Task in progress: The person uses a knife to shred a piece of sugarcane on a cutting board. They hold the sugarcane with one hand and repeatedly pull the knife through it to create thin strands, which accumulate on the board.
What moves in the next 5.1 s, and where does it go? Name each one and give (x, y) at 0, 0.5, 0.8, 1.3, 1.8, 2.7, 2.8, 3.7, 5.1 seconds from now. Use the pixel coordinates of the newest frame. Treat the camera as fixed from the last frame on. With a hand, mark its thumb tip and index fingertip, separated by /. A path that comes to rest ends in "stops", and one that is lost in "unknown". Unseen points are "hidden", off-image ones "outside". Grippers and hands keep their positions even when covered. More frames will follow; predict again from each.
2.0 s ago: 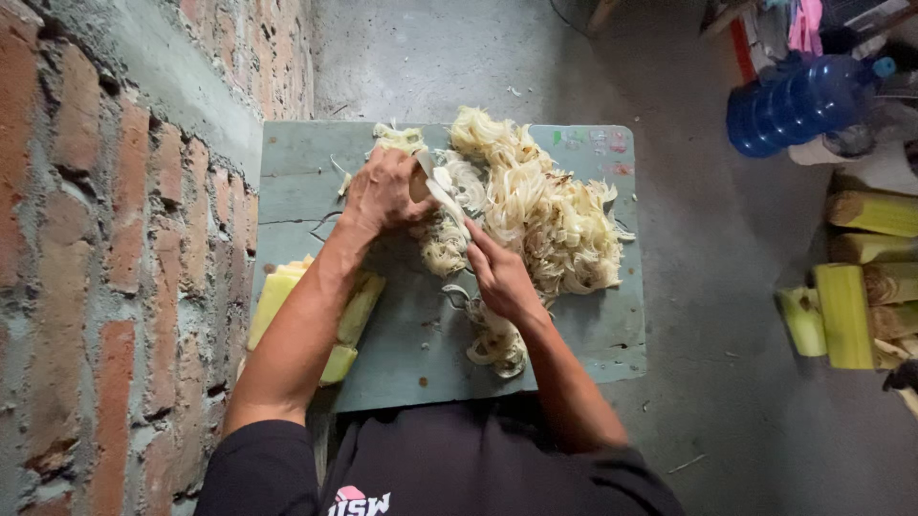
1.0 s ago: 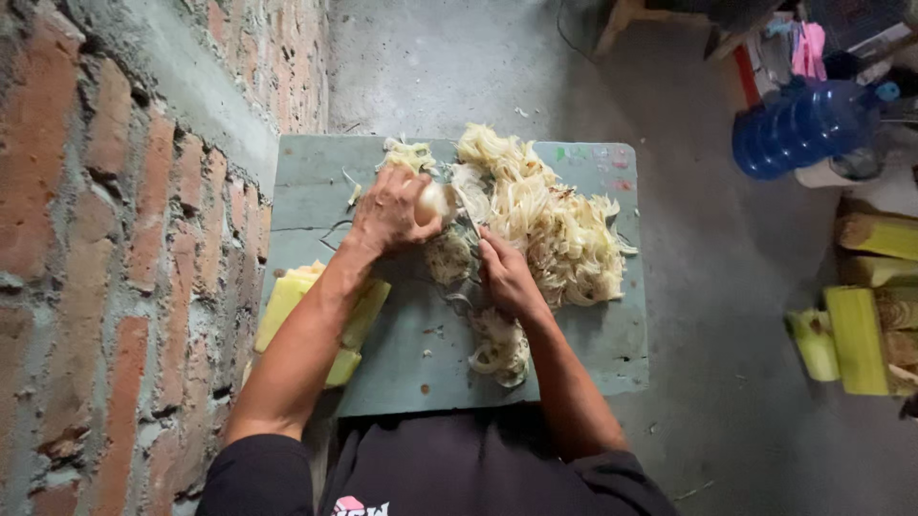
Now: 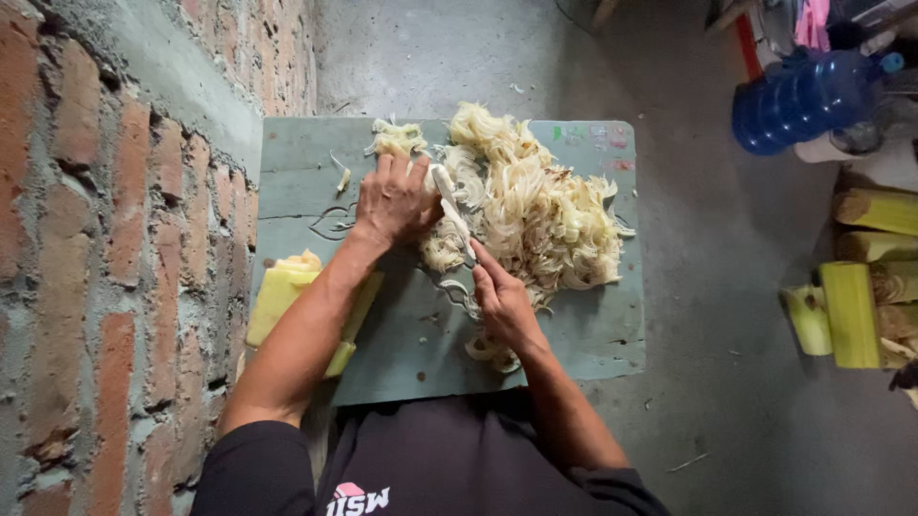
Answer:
kitchen knife: (455, 219) (447, 191) (457, 198) (447, 216) (449, 183) (438, 189) (446, 200) (446, 219) (453, 208)
left hand: (431, 180)/(422, 155) (441, 195)/(421, 161) (436, 198)/(423, 160) (423, 185)/(424, 160) (433, 194)/(423, 166) (434, 187)/(416, 166) (438, 187)/(423, 169) (428, 182)/(423, 160) (431, 193)/(423, 159)
right hand: (476, 270)/(472, 241) (468, 236)/(463, 207) (471, 239)/(465, 218) (475, 272)/(474, 237) (469, 229)/(467, 203) (461, 239)/(458, 206) (474, 258)/(471, 228) (473, 274)/(470, 240) (470, 254)/(468, 227)

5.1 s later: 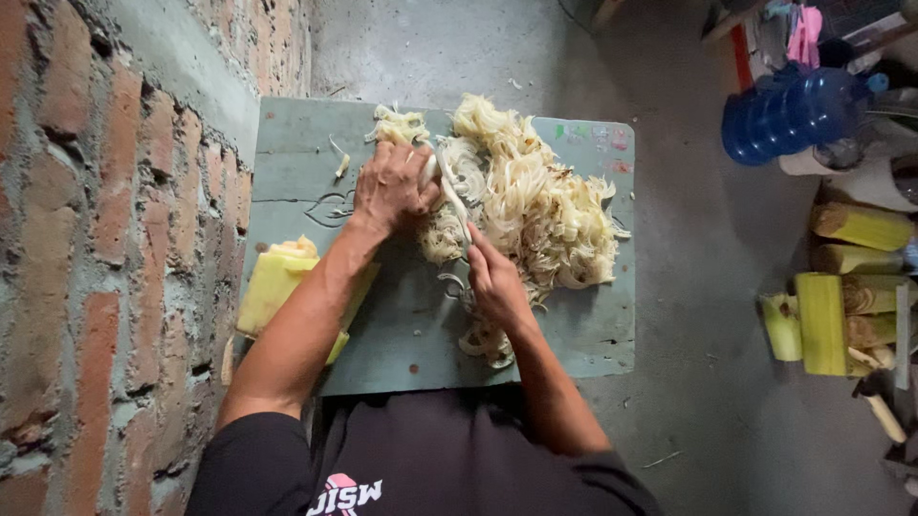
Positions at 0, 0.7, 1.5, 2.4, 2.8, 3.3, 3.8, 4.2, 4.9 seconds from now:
kitchen knife: (455, 201) (450, 218) (449, 210) (457, 184) (449, 213) (438, 184) (445, 190) (454, 197) (450, 209)
right hand: (471, 248)/(469, 221) (472, 272)/(471, 241) (473, 268)/(471, 238) (471, 224)/(466, 201) (473, 270)/(471, 236) (460, 236)/(459, 205) (465, 241)/(465, 211) (472, 249)/(471, 222) (477, 268)/(473, 235)

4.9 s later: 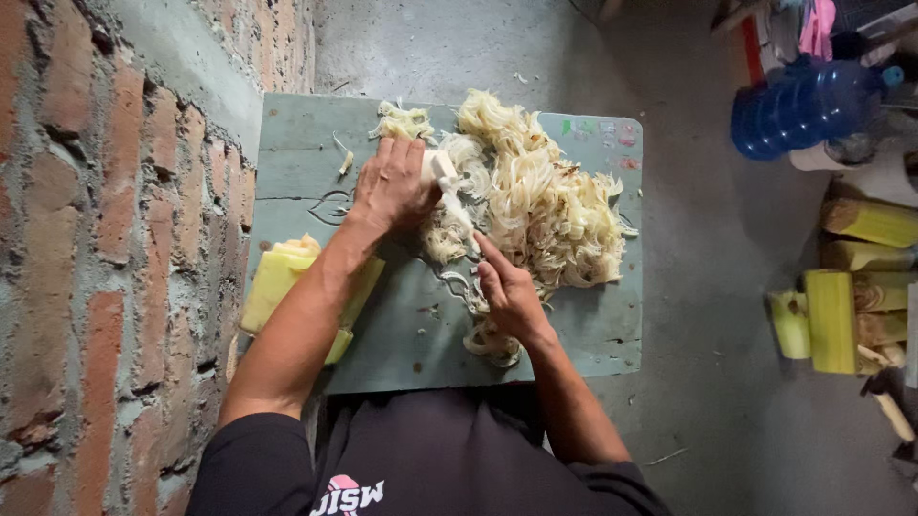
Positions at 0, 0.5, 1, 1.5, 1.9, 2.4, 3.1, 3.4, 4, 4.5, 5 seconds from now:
kitchen knife: (455, 206) (445, 198) (451, 200) (456, 194) (465, 188) (450, 215) (449, 201) (443, 170) (456, 178) (449, 211) (440, 204)
left hand: (431, 173)/(418, 150) (432, 185)/(423, 145) (437, 184)/(419, 151) (436, 189)/(419, 149) (437, 184)/(419, 149) (421, 185)/(415, 138) (434, 192)/(418, 148) (434, 194)/(414, 163) (435, 185)/(421, 149) (426, 191)/(414, 149) (419, 201)/(412, 146)
right hand: (481, 266)/(478, 233) (469, 256)/(469, 223) (474, 257)/(474, 228) (474, 244)/(471, 217) (475, 224)/(468, 203) (478, 271)/(477, 237) (472, 256)/(472, 225) (464, 220)/(464, 192) (471, 214)/(469, 192) (477, 267)/(477, 234) (464, 259)/(467, 220)

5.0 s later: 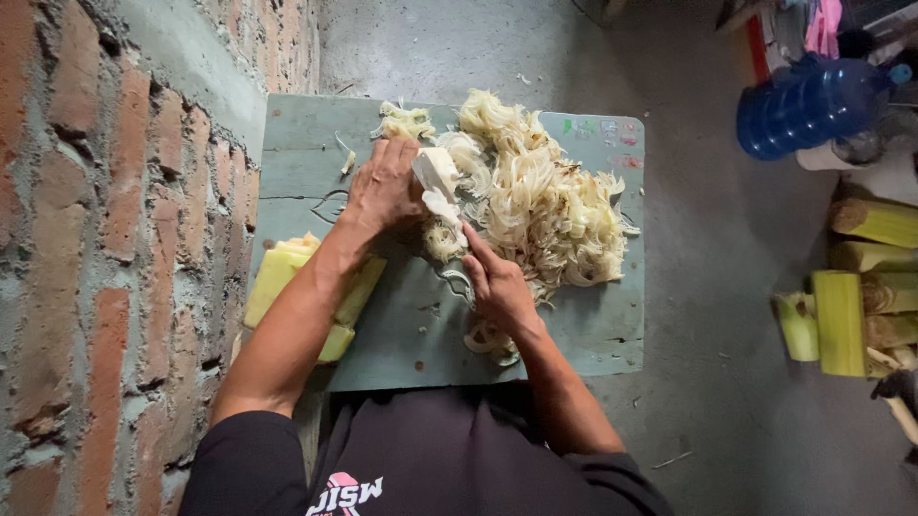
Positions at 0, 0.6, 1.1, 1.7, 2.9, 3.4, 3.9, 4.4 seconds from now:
kitchen knife: (440, 202) (443, 193) (449, 195) (448, 180) (451, 219) (435, 191) (439, 194) (446, 194)
right hand: (464, 256)/(467, 218) (467, 250)/(469, 217) (475, 254)/(474, 226) (468, 227)/(468, 200) (478, 272)/(478, 238) (463, 245)/(463, 209) (465, 248)/(466, 216) (470, 248)/(469, 216)

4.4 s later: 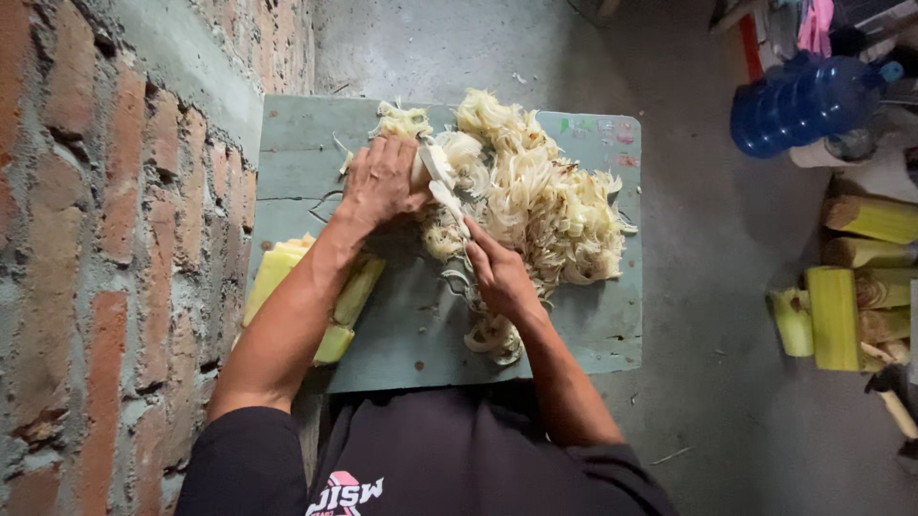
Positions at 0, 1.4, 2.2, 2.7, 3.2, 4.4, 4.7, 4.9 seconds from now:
kitchen knife: (445, 193) (453, 187) (472, 194) (450, 202) (456, 202) (441, 184) (447, 179) (453, 173)
left hand: (426, 194)/(410, 144) (431, 190)/(410, 147) (419, 199)/(419, 137) (418, 203)/(413, 160) (422, 204)/(418, 161) (435, 183)/(420, 157) stops
right hand: (470, 247)/(468, 216) (476, 235)/(473, 212) (485, 240)/(477, 219) (475, 258)/(475, 228) (477, 253)/(475, 225) (466, 237)/(465, 200) (468, 225)/(469, 196) (471, 223)/(469, 199)

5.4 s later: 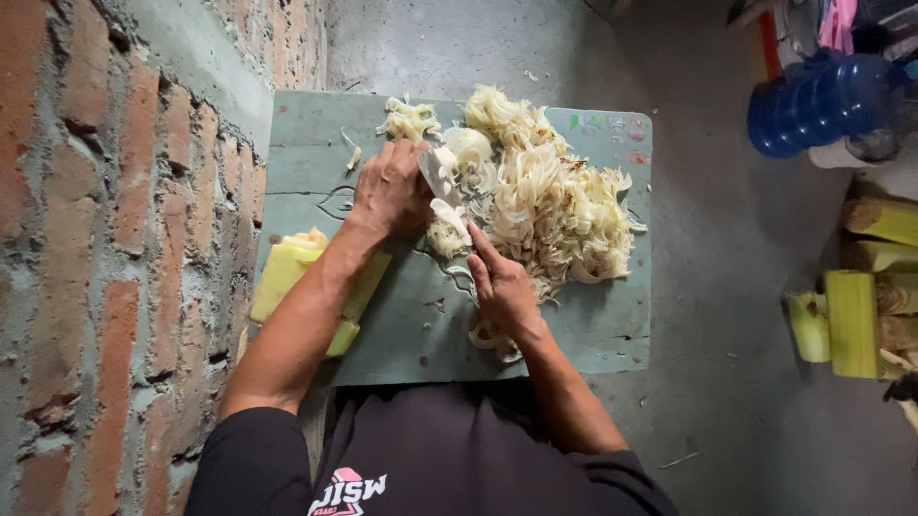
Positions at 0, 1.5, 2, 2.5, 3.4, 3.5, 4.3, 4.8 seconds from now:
kitchen knife: (446, 205) (449, 206) (441, 171) (446, 168) (443, 202) (438, 178) (441, 161) (453, 158)
right hand: (470, 257)/(471, 220) (471, 260)/(474, 224) (463, 224)/(463, 192) (467, 216)/(466, 183) (466, 253)/(468, 215) (465, 234)/(466, 198) (463, 211)/(463, 182) (472, 203)/(470, 178)

